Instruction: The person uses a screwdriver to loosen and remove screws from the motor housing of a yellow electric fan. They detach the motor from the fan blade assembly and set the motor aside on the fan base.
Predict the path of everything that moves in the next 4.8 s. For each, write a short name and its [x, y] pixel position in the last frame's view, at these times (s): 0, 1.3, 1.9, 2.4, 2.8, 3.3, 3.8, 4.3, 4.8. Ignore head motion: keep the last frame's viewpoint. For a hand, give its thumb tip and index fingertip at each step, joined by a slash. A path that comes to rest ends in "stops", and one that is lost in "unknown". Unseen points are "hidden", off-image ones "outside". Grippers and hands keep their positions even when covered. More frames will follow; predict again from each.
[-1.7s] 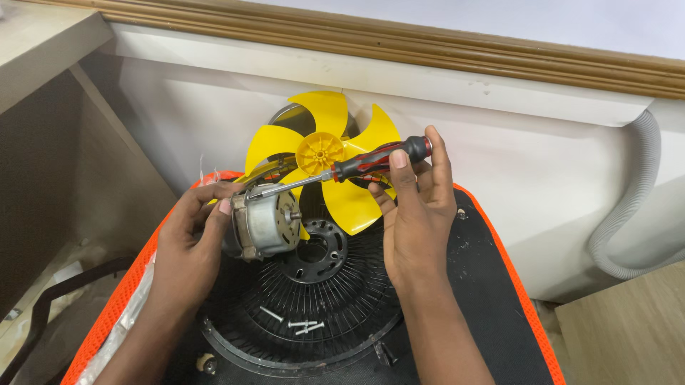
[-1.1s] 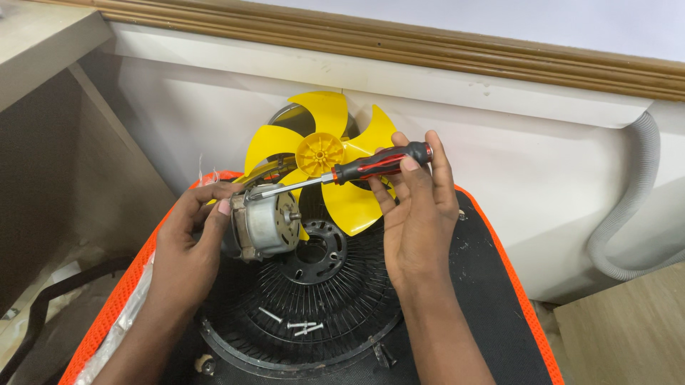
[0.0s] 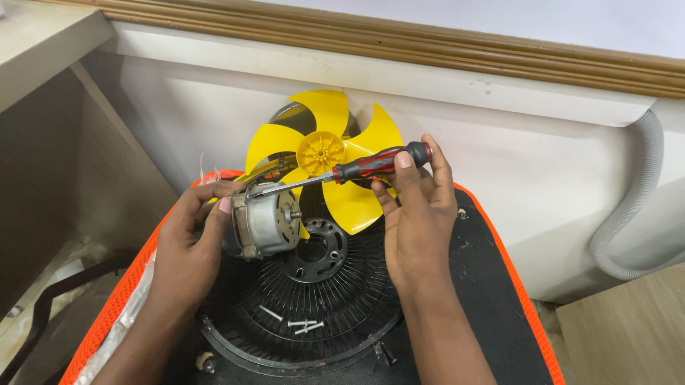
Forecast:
red and black screwdriver: [348, 171] [344, 172] [344, 172] [345, 173] [346, 175] [351, 193] [358, 236] [296, 220] [350, 157]
right hand: [404, 162]/[423, 138] [404, 160]/[424, 133] [408, 159]/[424, 136] [404, 162]/[423, 131] [409, 167]/[423, 139] [414, 173]/[427, 148] [382, 184]/[406, 140] [286, 240]/[297, 160] [381, 145]/[436, 134]

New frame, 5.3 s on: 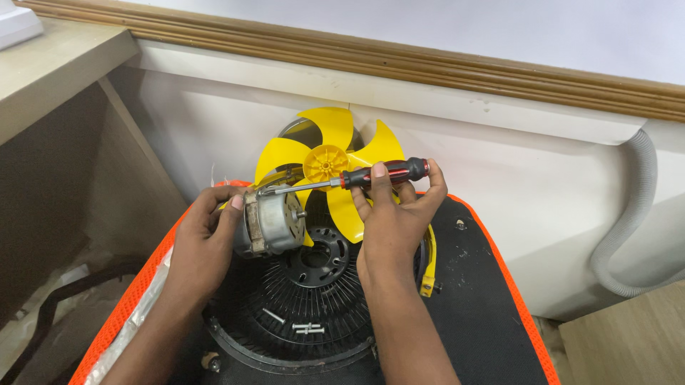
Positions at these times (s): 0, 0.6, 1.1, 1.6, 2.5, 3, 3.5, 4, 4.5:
right hand: [378, 171]/[425, 161] [382, 160]/[421, 147] [392, 159]/[420, 144] [395, 167]/[418, 144] [399, 169]/[418, 145] [396, 163]/[414, 147] [398, 164]/[417, 148] [394, 168]/[419, 149] [392, 167]/[420, 149]

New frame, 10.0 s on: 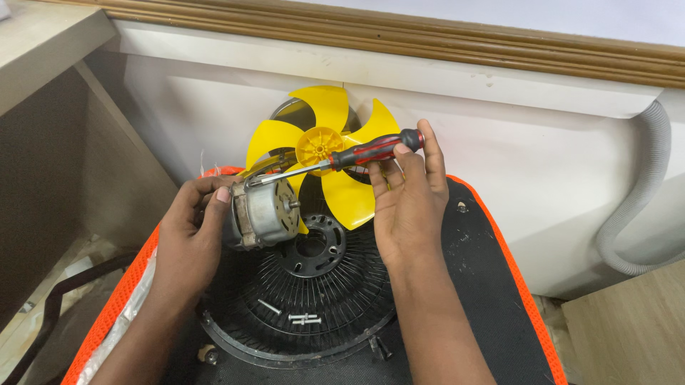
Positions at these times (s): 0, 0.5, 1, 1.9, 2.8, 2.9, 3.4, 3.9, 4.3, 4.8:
right hand: [401, 148]/[420, 119] [400, 147]/[419, 123] [400, 150]/[415, 123] [399, 146]/[424, 112] [396, 143]/[420, 119] [395, 140]/[419, 119] [395, 143]/[423, 111] [393, 140]/[420, 114] stops

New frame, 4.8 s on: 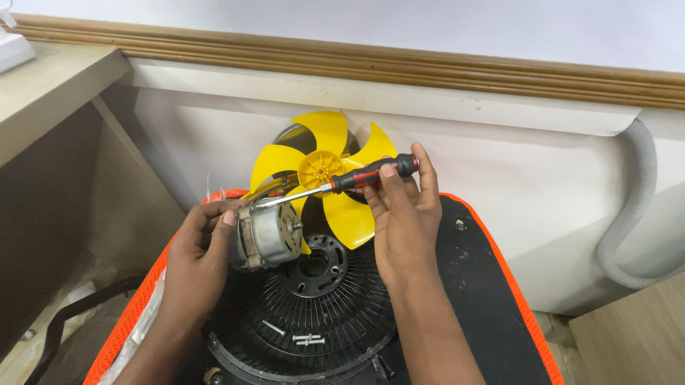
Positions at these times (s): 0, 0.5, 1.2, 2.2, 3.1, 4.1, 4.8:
red and black screwdriver: [340, 183] [343, 181] [341, 184] [340, 184] [339, 188] [349, 251] [326, 252]
right hand: [387, 169]/[413, 145] [391, 167]/[415, 142] [389, 170]/[411, 145] [391, 169]/[413, 143] [396, 168]/[408, 147] [342, 202]/[359, 171] [312, 214]/[311, 192]

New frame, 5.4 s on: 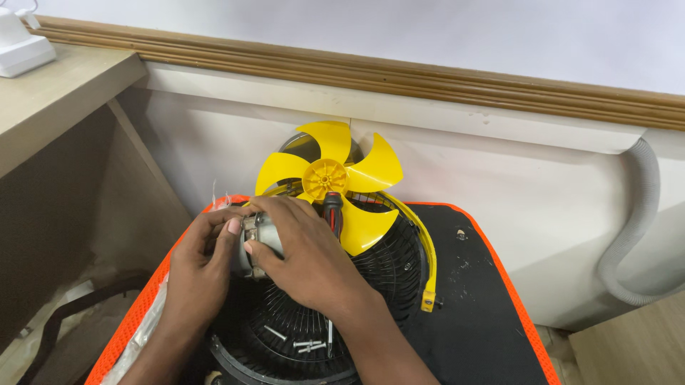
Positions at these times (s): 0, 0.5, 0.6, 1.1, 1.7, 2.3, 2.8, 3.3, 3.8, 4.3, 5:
left hand: [235, 224]/[242, 215] [236, 229]/[238, 218] [237, 230]/[237, 220] [235, 225]/[235, 215] [234, 225]/[240, 216] [238, 227]/[237, 218] [225, 224]/[236, 217] [234, 227]/[237, 217] [230, 223]/[240, 215] [231, 228]/[225, 214] [229, 222]/[239, 216]
right hand: [248, 249]/[254, 203] [252, 250]/[261, 223] [252, 249]/[260, 224] [255, 247]/[265, 222] [254, 248]/[265, 223] [255, 247]/[266, 222] [255, 248]/[265, 223] [253, 248]/[264, 223] [254, 247]/[263, 220] [256, 232]/[263, 219] [256, 235]/[265, 220]

